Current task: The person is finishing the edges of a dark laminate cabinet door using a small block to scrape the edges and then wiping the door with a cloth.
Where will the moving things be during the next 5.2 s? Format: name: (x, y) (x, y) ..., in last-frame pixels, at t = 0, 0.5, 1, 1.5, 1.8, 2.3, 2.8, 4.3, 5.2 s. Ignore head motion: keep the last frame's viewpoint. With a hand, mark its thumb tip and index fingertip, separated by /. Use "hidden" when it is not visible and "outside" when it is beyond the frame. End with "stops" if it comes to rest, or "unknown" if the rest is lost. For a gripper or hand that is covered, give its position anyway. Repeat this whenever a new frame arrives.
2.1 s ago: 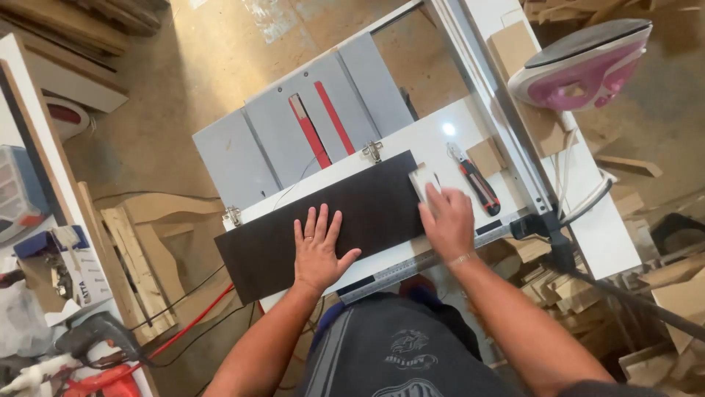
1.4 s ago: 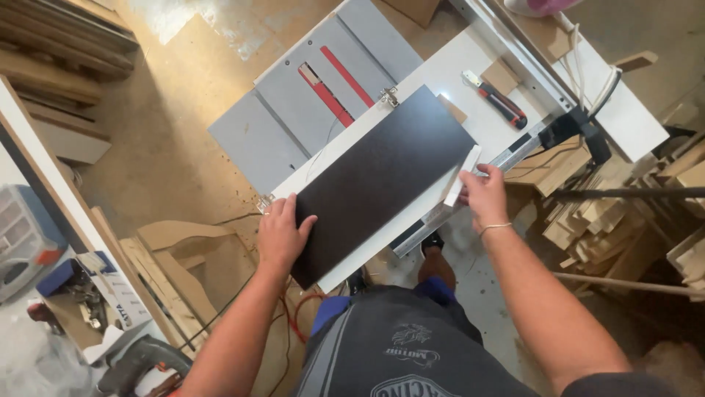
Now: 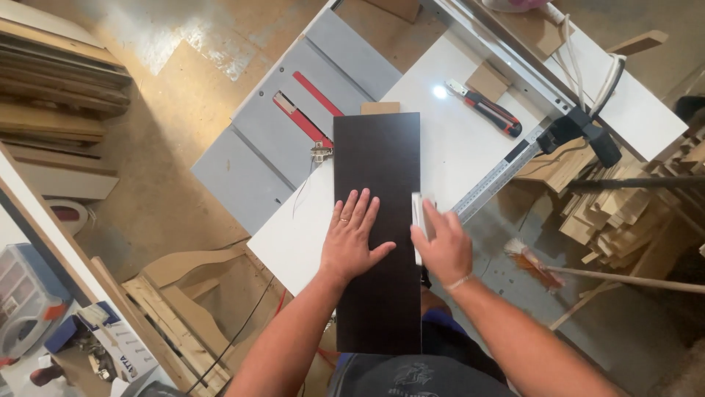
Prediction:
small white sanding block: (420, 226) (421, 271) (416, 269) (415, 189) (420, 129) (428, 396) (430, 373) (468, 278) (464, 289)
left hand: (396, 246)/(376, 200) (392, 244)/(374, 198) (391, 247)/(373, 201) (393, 248)/(375, 201) (391, 243)/(375, 199) (392, 231)/(375, 190) (354, 157)/(340, 130) (408, 265)/(404, 209) (408, 268)/(403, 212)
right hand: (415, 227)/(424, 204) (412, 280)/(423, 255) (408, 277)/(419, 257) (411, 196)/(422, 177) (419, 135)/(424, 134) outside/(443, 376) (442, 375)/(442, 376) (451, 280)/(474, 271) (455, 290)/(477, 280)

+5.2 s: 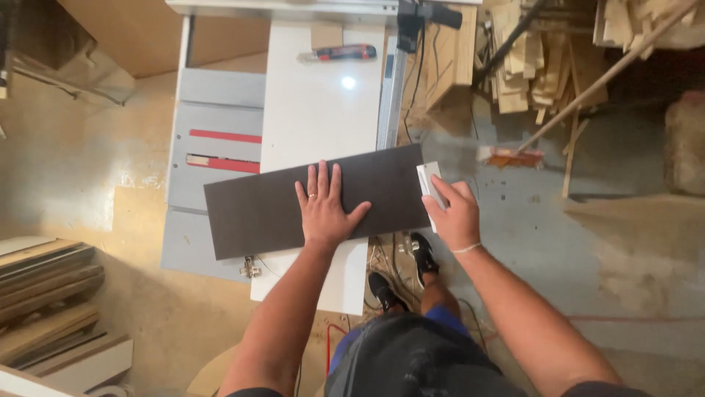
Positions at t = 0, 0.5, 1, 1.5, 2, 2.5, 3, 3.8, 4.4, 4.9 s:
dark laminate cabinet door with hinges: (317, 202) (317, 206) (314, 212) (310, 204) (292, 184) (290, 139) (276, 172) (288, 234) (264, 318) (270, 321)
small white sanding block: (432, 193) (429, 174) (471, 257) (474, 225) (485, 195) (472, 168) (421, 163) (365, 181) (261, 173) (207, 202)
long tan MDF strip: (262, 112) (262, 112) (262, 112) (262, 112) (262, 112) (262, 112) (262, 112) (344, 172) (255, 182) (194, 184)
left hand: (371, 206)/(337, 167) (372, 209)/(338, 169) (376, 223)/(349, 184) (374, 222)/(385, 204) (362, 174)/(375, 159) (317, 123)/(291, 124) (270, 116)/(259, 136) (240, 199)/(254, 215) (204, 308)/(221, 313) (212, 314)/(231, 315)
right hand: (426, 199)/(436, 178) (423, 178)/(431, 160) (468, 258)/(483, 238) (468, 223)/(491, 203) (481, 190)/(494, 174) (474, 162)/(471, 151) (423, 162)/(422, 153) (361, 178)/(366, 171) (255, 171)/(264, 161) (218, 206)/(215, 193)

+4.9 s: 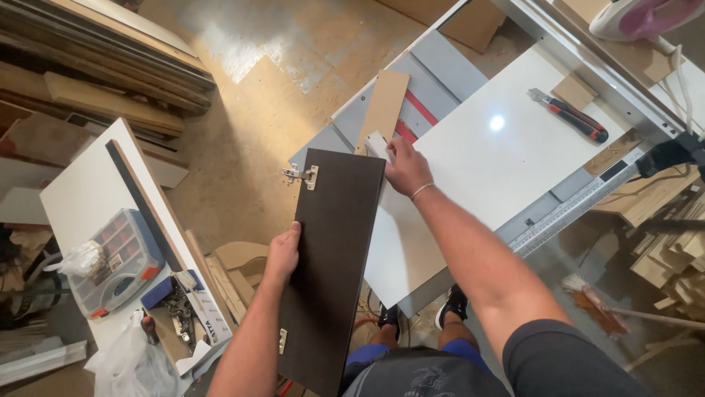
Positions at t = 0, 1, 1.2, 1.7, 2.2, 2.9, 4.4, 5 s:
dark laminate cabinet door with hinges: (328, 268) (356, 246) (425, 239) (491, 264) (500, 260) (500, 249) (513, 260) (493, 247)
small white sanding block: (380, 151) (448, 211) (526, 268) (538, 338) (573, 260) (596, 224) (570, 280) (467, 328)
long tan MDF strip: (377, 127) (362, 179) stops
left hand: (296, 226)/(303, 237) (336, 199)/(336, 215) (417, 187)/(408, 205) (490, 213)/(470, 224) (493, 283)/(496, 243) (486, 281)/(490, 238) (531, 312)/(528, 276) (463, 284)/(468, 251)
right hand: (386, 161)/(390, 149) (449, 202)/(456, 201) (531, 265)/(543, 265) (544, 334)/(552, 339) (564, 258)/(593, 255) (583, 219)/(614, 214) (562, 278)/(580, 270) (458, 329)/(474, 321)

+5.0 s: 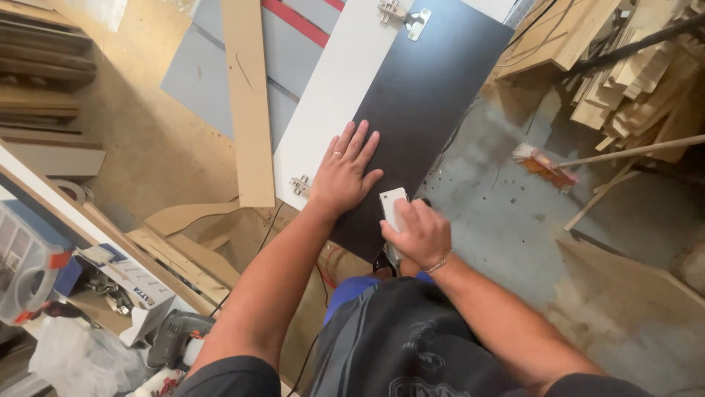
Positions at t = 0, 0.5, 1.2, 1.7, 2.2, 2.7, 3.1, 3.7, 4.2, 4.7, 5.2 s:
dark laminate cabinet door with hinges: (402, 121) (395, 134) (396, 137) (405, 133) (409, 123) (412, 128) (404, 129) (410, 125) (406, 128) (405, 131) (413, 131)
small white sanding block: (394, 215) (381, 241) (378, 256) (394, 227) (493, 81) (455, 129) (442, 163) (450, 145) (395, 242) (496, 74) (484, 97)
right hand: (388, 219)/(399, 206) (374, 242)/(385, 230) (368, 260)/(383, 247) (382, 233)/(404, 231) (485, 70)/(510, 71) (444, 130)/(463, 126) (432, 163)/(451, 163) (437, 141)/(457, 145) (381, 245)/(403, 244) (493, 58)/(513, 61) (469, 102)/(497, 93)

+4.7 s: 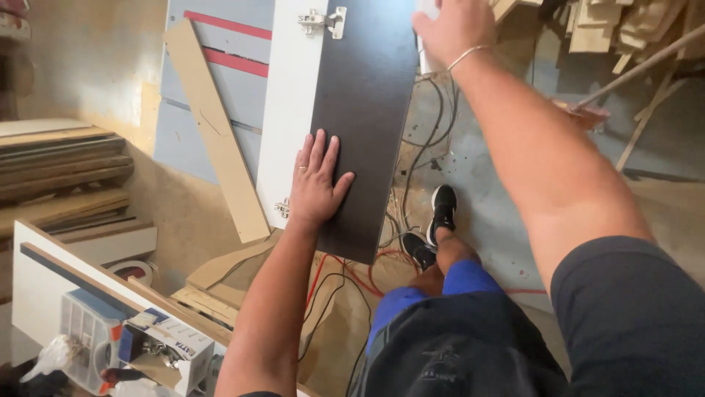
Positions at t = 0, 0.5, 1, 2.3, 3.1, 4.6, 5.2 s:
dark laminate cabinet door with hinges: (359, 121) (366, 119) (353, 95) (351, 107) (345, 114) (362, 111) (353, 94)
small white sanding block: (427, 33) (422, 60) outside outside outside outside (382, 68)
left hand: (353, 177)/(335, 139) (353, 172)/(335, 134) (385, 79)/(337, 57) (396, 75)/(339, 59) (394, 73)/(335, 54) (355, 31)/outside outside
right hand: (416, 19)/(439, 14) (409, 70)/(434, 51) outside outside outside outside (389, 70)/(375, 66)

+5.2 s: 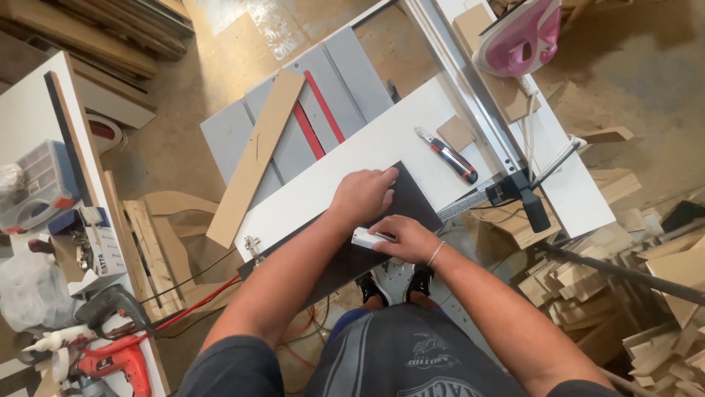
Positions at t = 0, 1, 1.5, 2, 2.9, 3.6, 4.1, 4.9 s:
dark laminate cabinet door with hinges: (342, 243) (323, 258) (353, 231) (363, 219) (354, 215) (358, 209) (356, 198) (356, 207)
small white sanding block: (372, 239) (407, 205) (433, 249) (421, 268) (388, 107) (428, 228) (399, 270) (383, 285)
left hand: (388, 192)/(391, 180) (320, 290)/(330, 293) (314, 224)/(319, 225) (331, 203)/(322, 212) (368, 237)/(352, 197) (357, 231)/(327, 201) (357, 225)/(343, 191) (363, 236)/(349, 194)
right hand: (373, 247)/(372, 232) (406, 201)/(399, 194) (438, 233)/(425, 228) (428, 259)/(421, 251) (394, 92)/(391, 84) (429, 213)/(425, 209) (405, 259)/(402, 255) (375, 285)/(386, 278)

